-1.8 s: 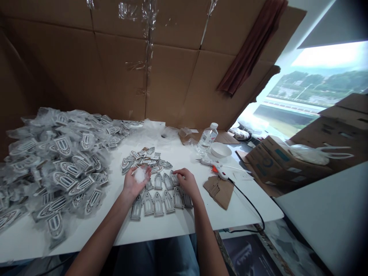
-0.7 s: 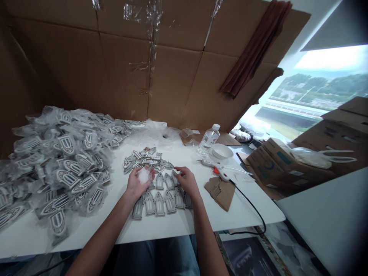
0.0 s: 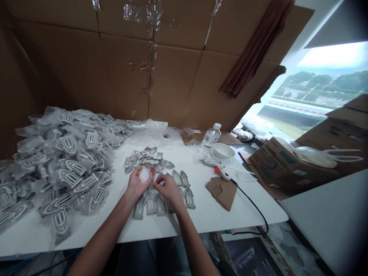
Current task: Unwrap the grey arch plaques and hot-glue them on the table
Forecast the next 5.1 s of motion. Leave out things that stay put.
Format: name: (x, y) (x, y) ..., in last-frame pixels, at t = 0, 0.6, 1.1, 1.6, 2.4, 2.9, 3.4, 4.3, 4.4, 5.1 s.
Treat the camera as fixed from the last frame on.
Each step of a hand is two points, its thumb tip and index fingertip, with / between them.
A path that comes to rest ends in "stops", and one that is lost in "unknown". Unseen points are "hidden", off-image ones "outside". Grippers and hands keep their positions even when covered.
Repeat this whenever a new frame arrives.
stack of translucent white film pieces: (144, 175) (143, 175) (144, 175) (143, 175) (144, 176) (144, 176) (144, 176) (144, 176) (144, 176) (152, 180)
left hand: (144, 169)/(147, 165) (143, 169)/(146, 165) (143, 169)/(147, 166) (143, 169)/(147, 166) (144, 169)/(148, 166) (144, 170)/(148, 166) (144, 169)/(148, 166) (144, 169)/(148, 166) (144, 169)/(148, 166) (154, 173)/(159, 171)
right hand: (155, 184)/(156, 184) (156, 190)/(154, 186) (182, 175)/(180, 174) (189, 178)/(186, 174) (191, 181)/(184, 172) (189, 180)/(185, 174) (189, 180)/(185, 175) (189, 180)/(185, 175) (189, 180)/(185, 175) (164, 175)/(163, 175)

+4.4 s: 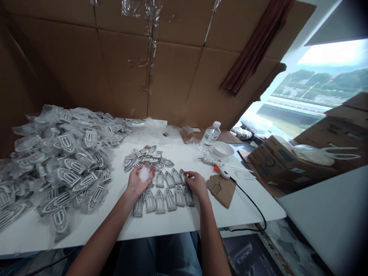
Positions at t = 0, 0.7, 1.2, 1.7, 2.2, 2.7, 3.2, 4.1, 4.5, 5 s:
stack of translucent white film pieces: (144, 174) (151, 179) (151, 179) (151, 180) stops
left hand: (144, 168)/(147, 164) (153, 171)/(158, 169) (153, 172)/(158, 170) (153, 172)/(158, 171) (154, 173)/(158, 171) stops
right hand: (188, 178)/(185, 173) (164, 174)/(163, 173) (186, 177)/(185, 178) (193, 190)/(191, 193) (192, 192)/(191, 193) (192, 191)/(192, 191) (165, 181)/(164, 178) (184, 188)/(179, 188) (182, 191)/(177, 190) (184, 196)/(178, 187)

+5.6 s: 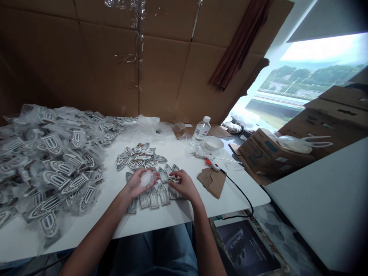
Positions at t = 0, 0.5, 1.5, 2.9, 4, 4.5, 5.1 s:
right hand: (170, 182)/(169, 176) (158, 177)/(157, 176) (171, 196)/(167, 198) (153, 182)/(152, 183) (161, 199)/(158, 199) (154, 200)/(152, 202) (150, 199)/(146, 198)

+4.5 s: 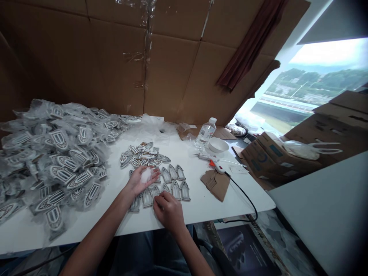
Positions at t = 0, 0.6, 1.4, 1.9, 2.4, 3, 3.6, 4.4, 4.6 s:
stack of translucent white film pieces: (146, 176) (145, 175) (145, 175) (145, 174) (145, 174) (145, 174) (144, 174) (122, 168) (122, 169)
left hand: (148, 168)/(152, 167) (147, 167)/(151, 167) (147, 167)/(151, 166) (148, 168)/(151, 166) (147, 167)/(151, 166) (147, 167)/(150, 166) (147, 167)/(150, 166) (124, 162)/(127, 160) (124, 162)/(128, 160)
right hand: (158, 199)/(155, 201) (153, 198)/(150, 198) (159, 199)/(156, 194) (158, 196)/(156, 192) (163, 193)/(159, 186) (160, 195)/(157, 189) (143, 184)/(145, 185) (140, 196)/(132, 195) (139, 194)/(132, 192)

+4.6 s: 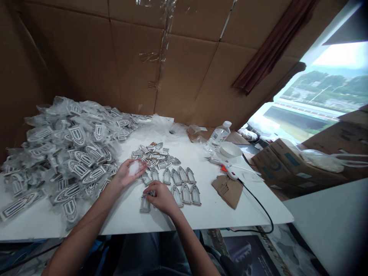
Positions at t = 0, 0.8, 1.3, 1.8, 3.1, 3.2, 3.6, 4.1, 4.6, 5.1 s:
stack of translucent white film pieces: (134, 168) (138, 171) (138, 172) (132, 167) (138, 172) (137, 171) (133, 169) (134, 170) (140, 168) (165, 150)
grey arch plaque: (175, 161) (175, 161) (175, 161) (175, 161) (175, 161) (175, 161) (175, 161) (176, 161) (188, 162) (188, 162)
left hand: (136, 162)/(139, 160) (142, 165)/(147, 162) (140, 165)/(143, 164) (133, 161)/(136, 159) (139, 165)/(143, 164) (138, 164)/(143, 163) (134, 163)/(138, 161) (136, 164)/(139, 162) (142, 162)/(145, 160) (166, 144)/(168, 142)
right hand: (150, 195)/(143, 192) (139, 176)/(142, 171) (144, 169)/(141, 164) (151, 170)/(148, 169) (148, 168)/(146, 162) (153, 166)/(152, 161) (181, 166)/(180, 159) (181, 164)/(178, 159) (187, 156)/(183, 151) (172, 151)/(173, 147)

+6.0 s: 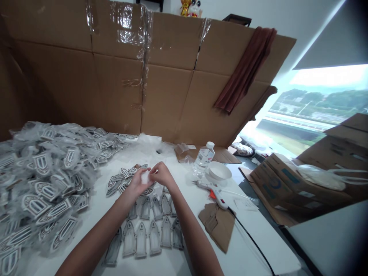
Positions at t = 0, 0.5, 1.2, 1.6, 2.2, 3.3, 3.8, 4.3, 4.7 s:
stack of translucent white film pieces: (145, 177) (145, 178) (147, 178) (144, 175) (142, 173) (141, 172) (145, 175) (146, 176) (138, 170)
left hand: (148, 170)/(149, 168) (149, 171)/(151, 169) (149, 170)/(152, 168) (146, 168)/(149, 167) (143, 165)/(147, 164) (143, 165)/(147, 163) (145, 167)/(149, 165) (147, 169)/(151, 167) (138, 164)/(141, 162)
right hand: (151, 176)/(150, 174) (149, 176)/(150, 176) (152, 173)/(152, 174) (172, 168)/(169, 165) (176, 169)/(173, 166) (170, 184)/(165, 183) (157, 172)/(156, 171) (155, 176)/(155, 173) (160, 172)/(157, 175)

